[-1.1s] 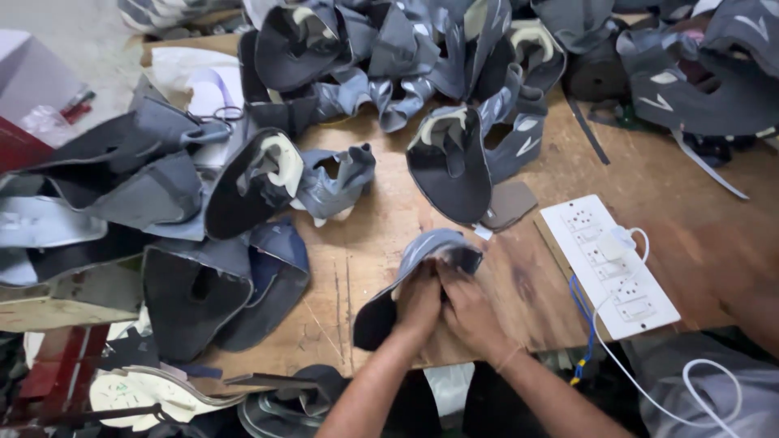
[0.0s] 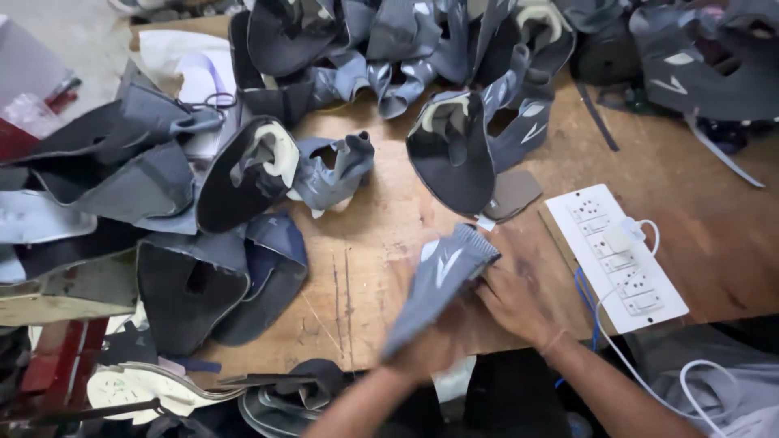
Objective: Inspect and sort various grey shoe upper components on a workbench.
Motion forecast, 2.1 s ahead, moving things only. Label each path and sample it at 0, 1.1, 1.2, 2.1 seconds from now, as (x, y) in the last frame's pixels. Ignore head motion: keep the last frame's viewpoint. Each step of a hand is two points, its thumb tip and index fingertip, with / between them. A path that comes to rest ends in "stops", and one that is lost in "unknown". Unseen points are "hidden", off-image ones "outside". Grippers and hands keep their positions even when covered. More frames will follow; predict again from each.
grey shoe upper with black and cream lining: (450, 156) (461, 167) (441, 173) (495, 335)
right hand: (477, 287)/(469, 273) (489, 197)/(495, 183) (490, 207)/(488, 192) (447, 319)/(444, 294)

